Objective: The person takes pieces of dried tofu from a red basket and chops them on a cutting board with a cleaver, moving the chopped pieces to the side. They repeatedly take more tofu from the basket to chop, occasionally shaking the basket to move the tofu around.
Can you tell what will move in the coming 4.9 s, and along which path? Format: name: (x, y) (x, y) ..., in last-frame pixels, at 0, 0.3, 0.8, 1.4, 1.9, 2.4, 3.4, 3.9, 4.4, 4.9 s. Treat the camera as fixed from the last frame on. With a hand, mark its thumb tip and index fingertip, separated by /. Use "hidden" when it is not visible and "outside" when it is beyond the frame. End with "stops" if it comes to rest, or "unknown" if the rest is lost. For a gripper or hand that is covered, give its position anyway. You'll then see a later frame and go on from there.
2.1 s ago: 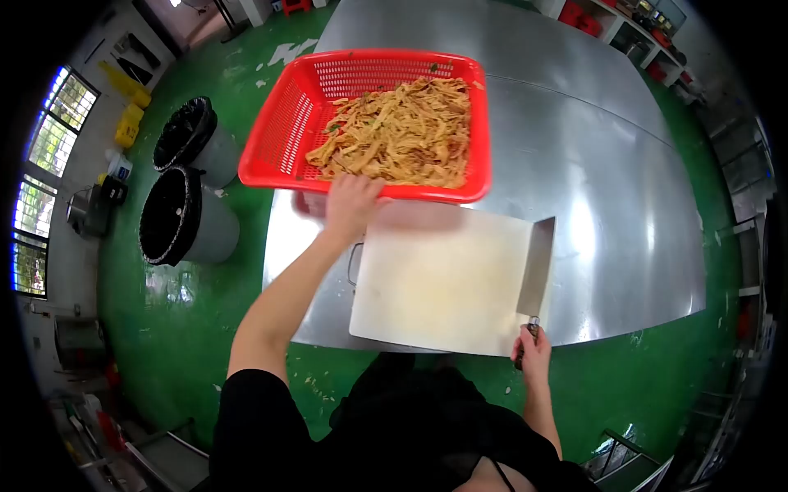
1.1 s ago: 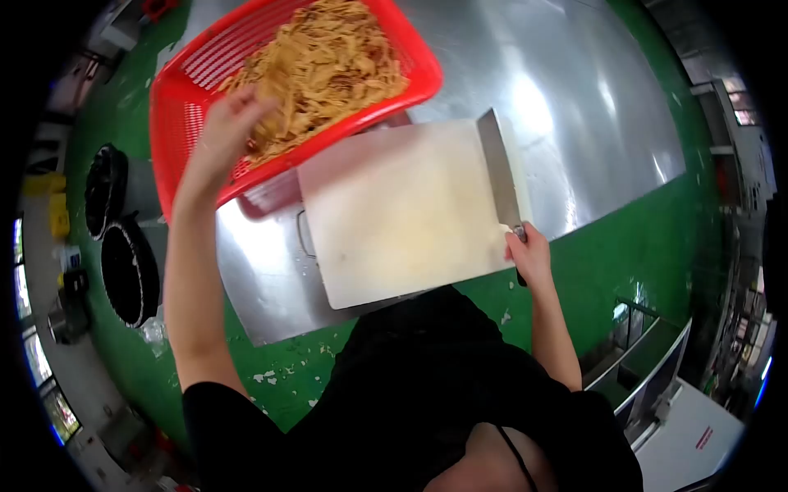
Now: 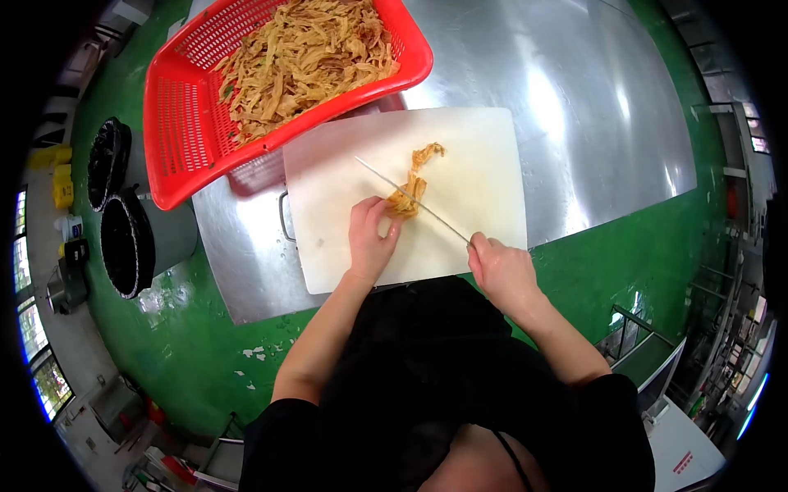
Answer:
steel cleaver: (419, 204) (402, 181) (419, 184) (357, 190) (407, 223) (428, 197) (360, 176) (459, 207) (372, 231) (439, 185)
small bunch of dried tofu strips: (412, 187) (402, 181) (408, 200) (406, 155) stops
left hand: (397, 218)/(390, 204) (389, 217)/(388, 209) (395, 229)/(394, 218) (381, 234)/(386, 222) (279, 97)/(268, 91) (244, 86)/(247, 77) (373, 217)/(374, 209) (389, 202)/(389, 187) (264, 97)/(263, 77) (313, 67)/(309, 59)
right hand: (472, 250)/(480, 247) (450, 228)/(456, 223) (456, 228)/(464, 227) (413, 230)/(418, 227) (442, 269)/(453, 265) (452, 250)/(462, 244) (409, 215)/(417, 209) (478, 258)/(487, 260) (415, 265)/(428, 263) (460, 233)/(471, 234)

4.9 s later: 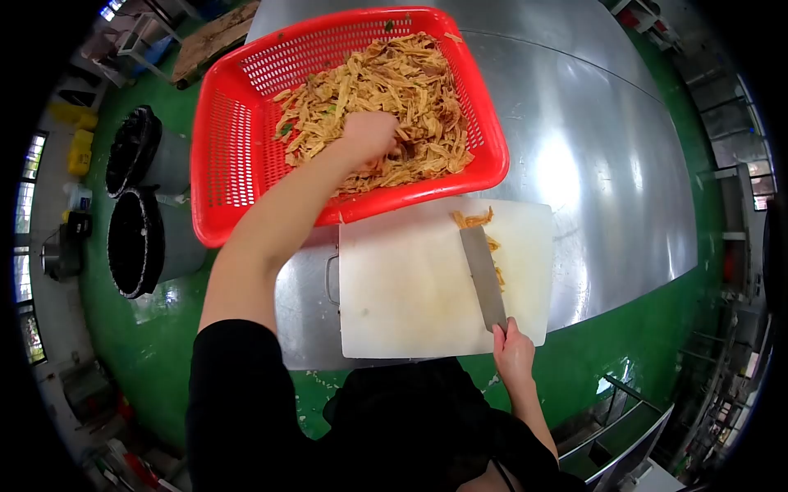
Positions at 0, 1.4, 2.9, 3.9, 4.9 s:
red plastic basket: (347, 123) (347, 123) (347, 123) (347, 123) (378, 87)
steel cleaver: (484, 282) (490, 280) (413, 295) (495, 285) (605, 42)
large heap of dried tofu strips: (379, 108) (379, 108) (379, 108) (379, 108) (373, 91)
left hand: (387, 143)/(384, 132) (449, 265)/(455, 255) (398, 304)/(400, 290) (300, 170)/(300, 158) (248, 193)/(250, 200)
right hand: (498, 327)/(506, 328) (506, 322)/(513, 323) (454, 327)/(460, 326) (507, 337)/(517, 347) (614, 87)/(612, 87)

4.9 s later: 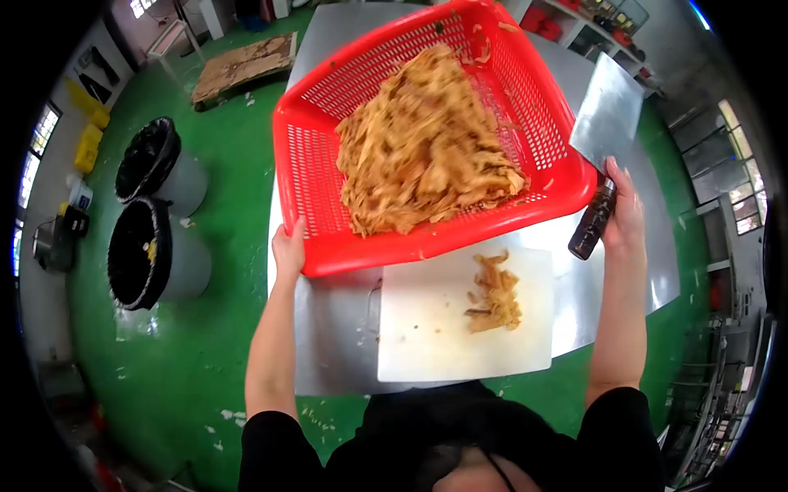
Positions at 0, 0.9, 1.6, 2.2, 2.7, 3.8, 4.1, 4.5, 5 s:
red plastic basket: (428, 145) (374, 183) stops
steel cleaver: (606, 129) (532, 286) (516, 302) (519, 311) (517, 340) (511, 330) (517, 333) (487, 353) (496, 305)
large heap of dried tofu strips: (421, 148) (374, 182) stops
handful of dried tofu strips: hidden (396, 206) (414, 213) (474, 312) (479, 307) (465, 292) (469, 289) (469, 293) (516, 303)
left hand: (299, 220)/(295, 227) (420, 221)/(421, 194) (448, 216)/(444, 203) (465, 301)/(457, 283) (493, 347)/(496, 336) (494, 339)/(496, 332) (466, 290)/(466, 283) (419, 363)/(416, 365) (412, 329)/(412, 324)
right hand: (609, 159)/(607, 158) (538, 325)/(538, 333) (530, 335)/(534, 339) (536, 346)/(541, 348) (545, 365)/(550, 366) (533, 360)/(540, 359) (531, 369)/(540, 369) (516, 384)/(523, 382) (502, 338)/(505, 337)

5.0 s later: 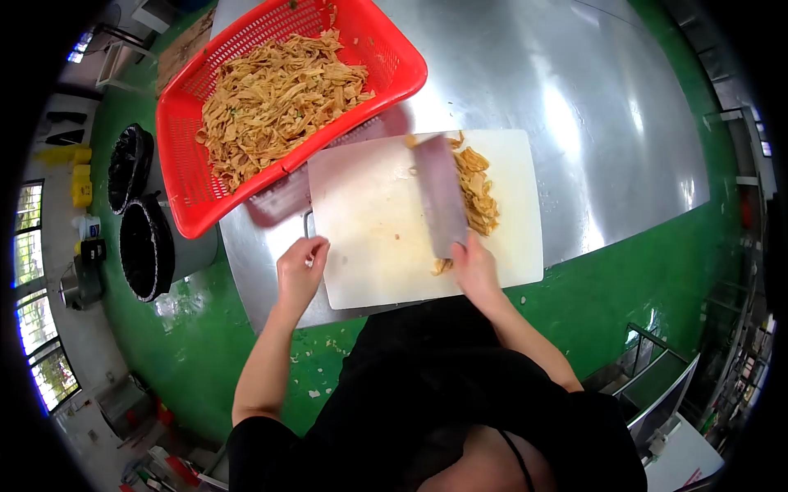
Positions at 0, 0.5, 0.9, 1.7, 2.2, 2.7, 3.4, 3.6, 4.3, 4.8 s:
steel cleaver: (442, 202) (442, 223) (427, 220) (437, 207) (480, 214) (418, 228) stops
handful of dried tofu strips: (468, 197) (448, 179) hidden hidden hidden hidden hidden hidden hidden hidden
left hand: (324, 248)/(323, 242) (284, 123)/(284, 119) (344, 95)/(346, 70) (316, 116)/(332, 106) (419, 184)/(416, 154) (272, 122)/(278, 118) (321, 28)/(318, 21) (296, 69)/(286, 68) (340, 78)/(344, 71) (337, 143)/(333, 130)
right hand: (455, 244)/(463, 242) (482, 252)/(496, 255) (457, 261)/(470, 267) (465, 250)/(477, 251) (481, 268)/(485, 272) (439, 270)/(451, 277) (442, 271)/(453, 278) (443, 273)/(454, 280) (442, 271)/(454, 279) (448, 275)/(459, 280)

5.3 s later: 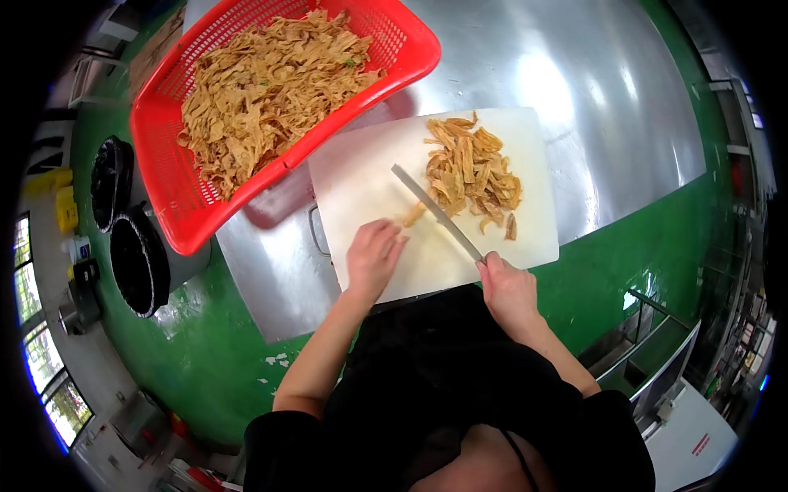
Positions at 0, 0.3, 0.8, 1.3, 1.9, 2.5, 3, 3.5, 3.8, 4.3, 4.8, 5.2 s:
steel cleaver: (440, 215) (423, 181) (460, 210) (462, 205) (426, 217) (417, 236) (460, 210) (459, 210) (459, 209) (441, 217) (457, 195) (431, 219)
dried tofu strip: hidden hidden hidden (307, 97) (399, 208) hidden hidden hidden hidden hidden hidden hidden
clump of dried tofu strips: hidden hidden hidden hidden hidden hidden hidden (243, 87) (305, 132) (398, 208) hidden hidden
left hand: (398, 239)/(396, 229) (413, 230)/(419, 215) (262, 131)/(237, 105) (306, 120)/(299, 91) (386, 224)/(383, 210) (255, 165)/(243, 153) (232, 143)/(229, 131) (240, 102)/(244, 94) (306, 138)/(311, 130) (382, 230)/(374, 214) (407, 232)/(408, 213) (244, 161)/(236, 144)
right hand: (482, 265)/(493, 270) (461, 226)/(470, 224) (484, 255)/(495, 252) (488, 252)/(498, 250) (461, 266)/(471, 266) (460, 276)/(472, 275) (482, 255)/(494, 257) (482, 256)/(494, 256) (485, 256)/(497, 255) (476, 273)/(485, 274) (479, 247)/(488, 241) (466, 263)/(478, 263)

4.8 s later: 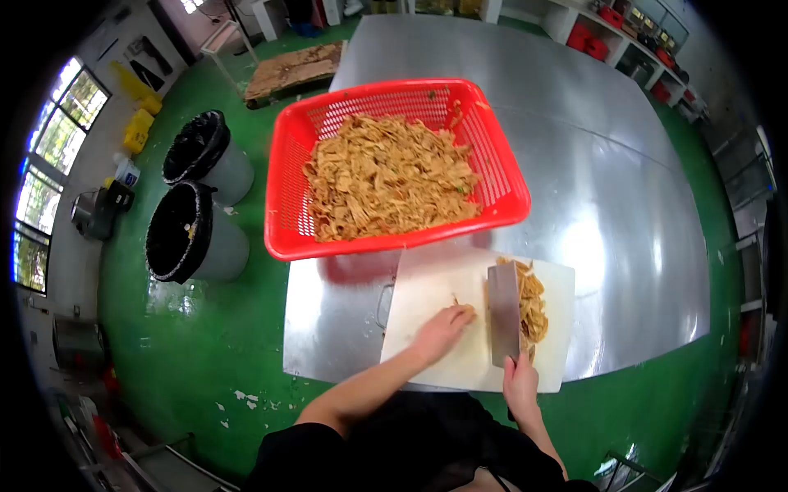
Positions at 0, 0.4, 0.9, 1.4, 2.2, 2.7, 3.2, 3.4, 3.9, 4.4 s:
steel cleaver: (504, 316) (478, 328) (492, 325) (491, 324) (492, 323) (499, 324) (460, 302) (497, 300) (493, 325) (490, 326)
clump of dried tofu strips: hidden hidden hidden hidden (426, 151) (475, 299) (478, 316) (480, 302) hidden hidden
left hand: (458, 331)/(466, 317) (385, 222)/(387, 207) (433, 187)/(430, 166) (418, 153)/(423, 145) (417, 144)/(417, 143) (456, 300)/(460, 285) (451, 331)/(458, 320) (468, 324)/(473, 314) (393, 177)/(389, 161) (456, 223)/(475, 199)
right hand: (507, 358)/(515, 356) (493, 368)/(501, 372) (499, 364)/(507, 371) (497, 363)/(505, 371) (498, 363)/(506, 371) (505, 363)/(510, 369) (480, 348)/(487, 348) (506, 346)/(513, 348) (499, 364)/(506, 368) (495, 366)/(502, 373)

